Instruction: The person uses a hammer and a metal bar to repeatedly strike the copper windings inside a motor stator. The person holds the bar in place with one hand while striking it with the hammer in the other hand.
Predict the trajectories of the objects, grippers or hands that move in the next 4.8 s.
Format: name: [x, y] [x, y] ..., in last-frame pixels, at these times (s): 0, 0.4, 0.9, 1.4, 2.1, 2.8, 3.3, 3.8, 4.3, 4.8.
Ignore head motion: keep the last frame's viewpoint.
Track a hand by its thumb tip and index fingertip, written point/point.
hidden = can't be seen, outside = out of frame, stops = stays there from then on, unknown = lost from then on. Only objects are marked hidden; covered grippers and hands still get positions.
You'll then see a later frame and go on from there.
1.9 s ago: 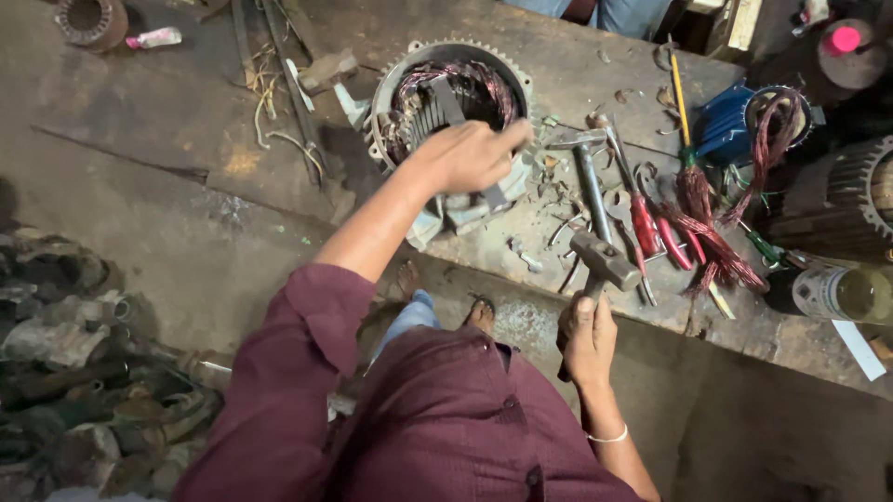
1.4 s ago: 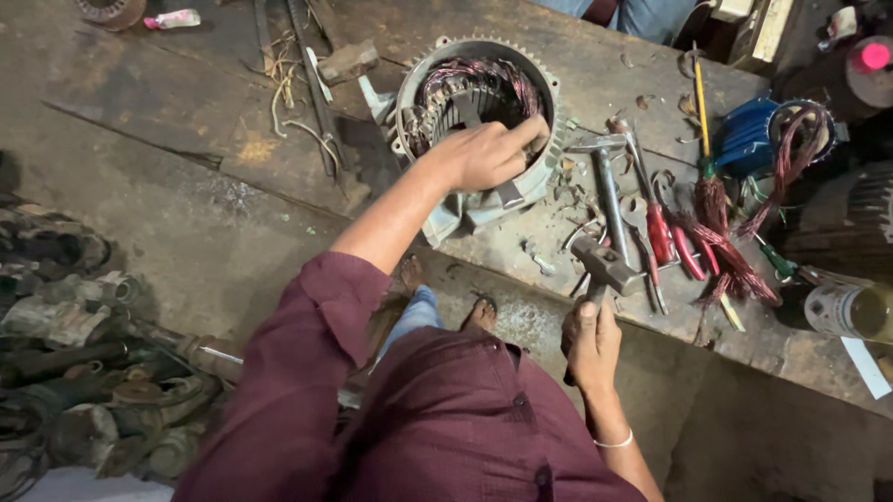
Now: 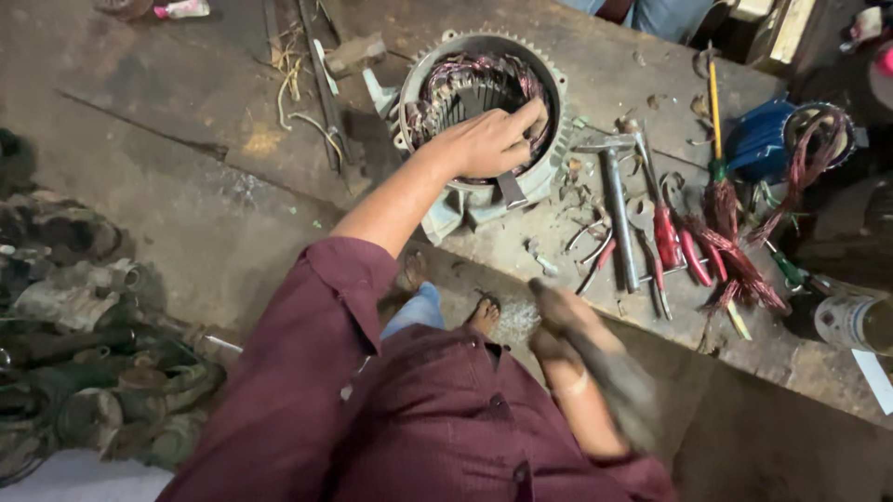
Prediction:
short steel sledge hammer: [611, 374] [674, 408] [686, 417] [670, 438] [506, 237] [586, 294] [575, 176] [579, 182] [608, 177] [630, 122]
flat metal chisel bar: [500, 167] [495, 161] [493, 157] [493, 155] [498, 159] [481, 79] [273, 82] [303, 115] [303, 115] [363, 137]
left hand: [524, 143]/[533, 117] [521, 147]/[527, 123] [521, 144]/[524, 118] [519, 141]/[524, 112] [524, 132]/[527, 104] [492, 18]/[505, 32] [233, 55]/[323, 14] [393, 86]/[389, 76] [397, 86]/[388, 99] [445, 191]/[422, 153]
right hand: [570, 337]/[555, 316] [572, 343]/[555, 320] [583, 343]/[564, 324] [548, 313]/[545, 311] [515, 269]/[524, 259] [575, 313]/[571, 311] [546, 199]/[572, 180] [540, 184]/[566, 163] [580, 162]/[597, 164] [597, 132]/[600, 134]

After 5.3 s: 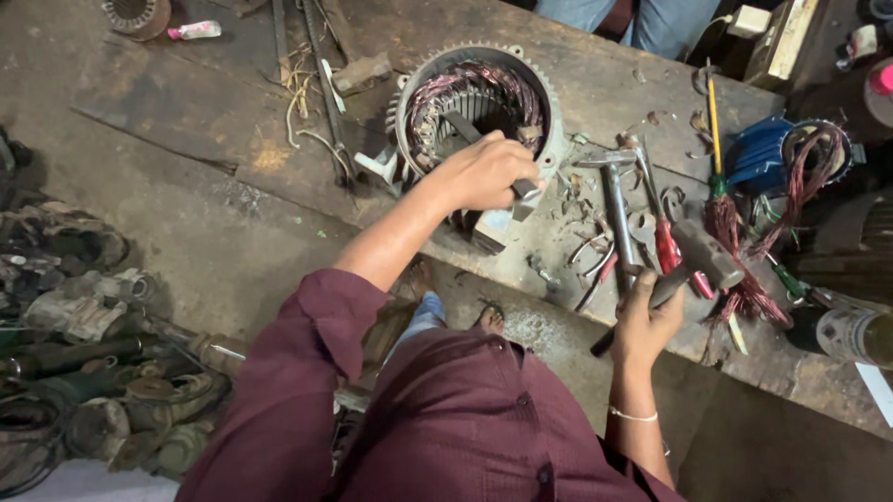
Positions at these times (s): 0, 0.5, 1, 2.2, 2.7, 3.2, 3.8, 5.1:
short steel sledge hammer: [684, 272] [671, 283] [667, 283] [783, 395] [757, 375] [767, 409] [548, 238] [616, 258]
flat metal chisel bar: [491, 153] [494, 153] [494, 152] [496, 147] [496, 146] [495, 148] [494, 148] [512, 152]
left hand: [517, 187]/[532, 186] [531, 188]/[532, 185] [514, 184]/[535, 182] [516, 164]/[524, 151] [522, 165]/[525, 154] [513, 164]/[523, 153] [522, 159]/[524, 151] [516, 158]/[524, 130]
right hand: [649, 271]/[641, 272] [638, 286]/[632, 287] [634, 285]/[627, 285] [698, 357]/[658, 315] [646, 328]/[623, 304] [670, 334]/[643, 308] [534, 257]/[537, 258] [590, 282]/[577, 273]

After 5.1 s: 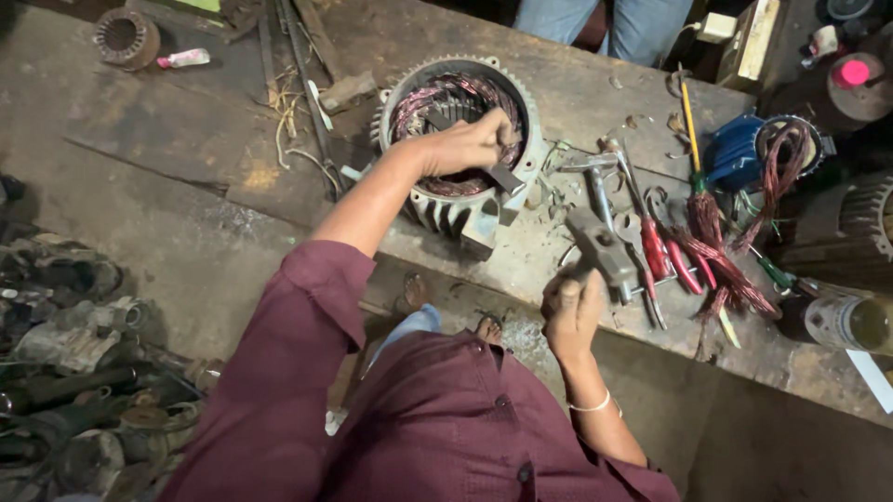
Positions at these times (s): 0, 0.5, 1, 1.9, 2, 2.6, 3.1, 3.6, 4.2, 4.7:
short steel sledge hammer: [594, 258] [700, 384] [612, 311] [784, 363] [673, 349] [532, 216] [599, 235] [561, 235] [581, 226] [581, 226]
flat metal chisel bar: [488, 162] [477, 155] [475, 158] [477, 153] [482, 162] [479, 155] [475, 158] [469, 153] [458, 139] [467, 147]
left hand: [492, 168]/[499, 141] [504, 140]/[498, 130] [502, 141]/[496, 131] [497, 143]/[491, 133] [499, 142]/[493, 130] [494, 133]/[488, 121] [494, 137]/[486, 124] [412, 124]/[393, 84] [400, 96]/[391, 84] [450, 137]/[396, 81]
right hand: [571, 283]/[559, 275] [591, 295]/[577, 280] [551, 274]/[551, 268] [667, 332]/[630, 310] [598, 288]/[571, 278] [535, 254]/[530, 252] [581, 261]/[584, 257] [571, 263]/[586, 249] [475, 167]/[487, 139] [480, 151]/[479, 142]

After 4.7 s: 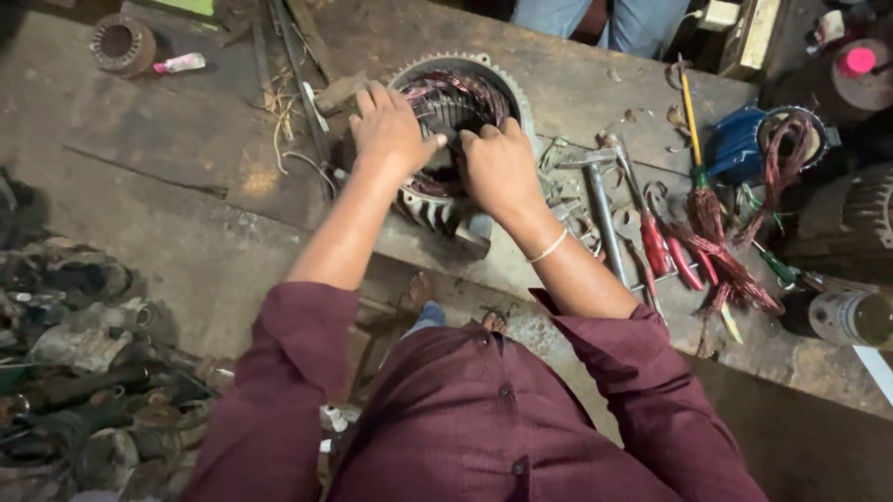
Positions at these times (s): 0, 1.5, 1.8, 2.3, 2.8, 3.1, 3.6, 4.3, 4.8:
short steel sledge hammer: [569, 223] [569, 223] [569, 223] [569, 223] [563, 254] [571, 251] [570, 244] [588, 261] [525, 237]
flat metal chisel bar: [459, 148] [499, 171] [503, 183] [497, 203] [483, 171] [460, 159] [469, 167] [468, 160] [468, 157]
left hand: [441, 139]/[383, 83] [411, 113]/[377, 76] [406, 105]/[380, 69] [447, 191]/[465, 154] [480, 203]/[501, 199] [457, 181]/[482, 169] [458, 180]/[482, 165] [458, 169]/[475, 158] [455, 166]/[476, 157]
right hand: [471, 154]/[470, 145] [522, 214]/[531, 184] [521, 231]/[534, 202] [515, 239]/[520, 211] [582, 263]/[594, 251] [587, 286]/[602, 275] [577, 270]/[594, 253] [581, 290]/[581, 281] [524, 254]/[521, 248]

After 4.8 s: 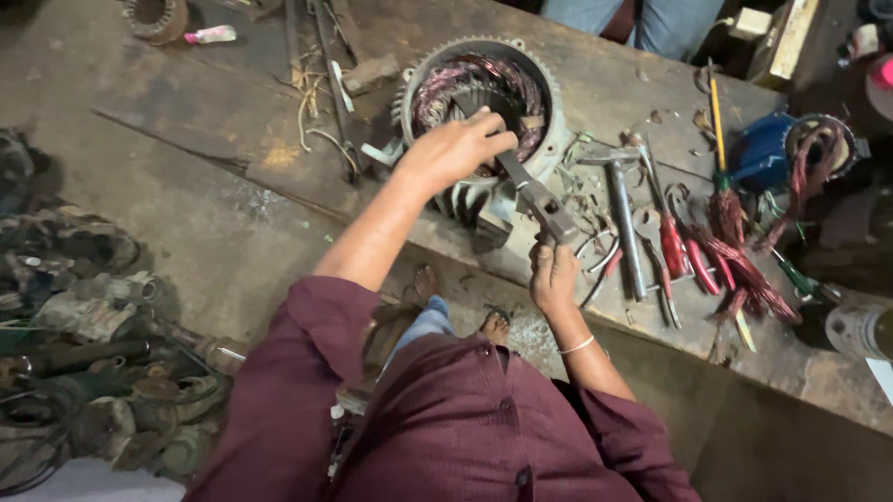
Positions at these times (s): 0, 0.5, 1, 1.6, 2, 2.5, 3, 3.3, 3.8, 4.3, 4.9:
short steel sledge hammer: [547, 223] [542, 230] [545, 231] [543, 234] [562, 226] [537, 233] [543, 230] [694, 344] [731, 389] [733, 322] [714, 421]
left hand: [483, 147]/[505, 139] [486, 159]/[506, 148] [483, 157]/[502, 153] [529, 149]/[522, 141] [538, 134]/[529, 138] [536, 138]/[533, 133] [535, 142]/[523, 141] [533, 138]/[516, 140] [534, 135]/[517, 141] [525, 143]/[508, 144] [531, 140]/[508, 144]
right hand: [543, 242]/[539, 238] [540, 253]/[535, 246] [542, 255]/[538, 248] [537, 258]/[532, 252] [556, 256]/[550, 250] [546, 268]/[542, 260] [543, 260]/[538, 259] [601, 312]/[591, 293] [629, 333]/[603, 312] [656, 328]/[626, 314] [620, 322]/[608, 301]

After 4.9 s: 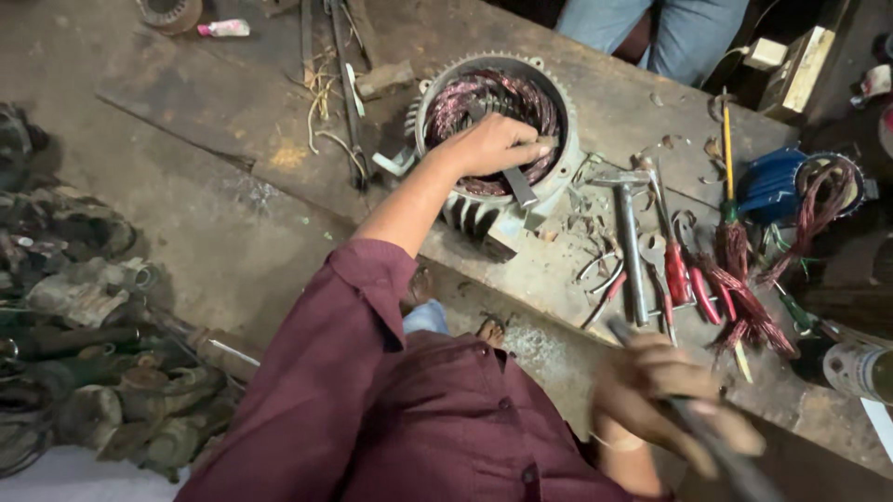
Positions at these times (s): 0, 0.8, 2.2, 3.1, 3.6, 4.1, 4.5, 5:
short steel sledge hammer: [719, 446] [547, 236] [577, 238] [584, 250] stops
flat metal chisel bar: [505, 158] [503, 147] [505, 158] [497, 130] [625, 216] [642, 275] [639, 264] [566, 216]
small clump of cut copper wire: hidden hidden hidden hidden hidden [209, 41] [250, 107] [239, 73]
left hand: [546, 153]/[522, 154] [547, 144]/[516, 150] [517, 129]/[509, 113] [444, 101]/[441, 96] [432, 87]/[428, 85] [222, 58]/[218, 49] [267, 95]/[249, 104] [401, 106]/[408, 92]
right hand: [626, 340]/[614, 318] [552, 281]/[558, 277] [593, 263]/[608, 250] [518, 166]/[521, 140] [632, 263]/[645, 240] [636, 304]/[651, 283] [628, 310]/[646, 295] [562, 266]/[585, 243]

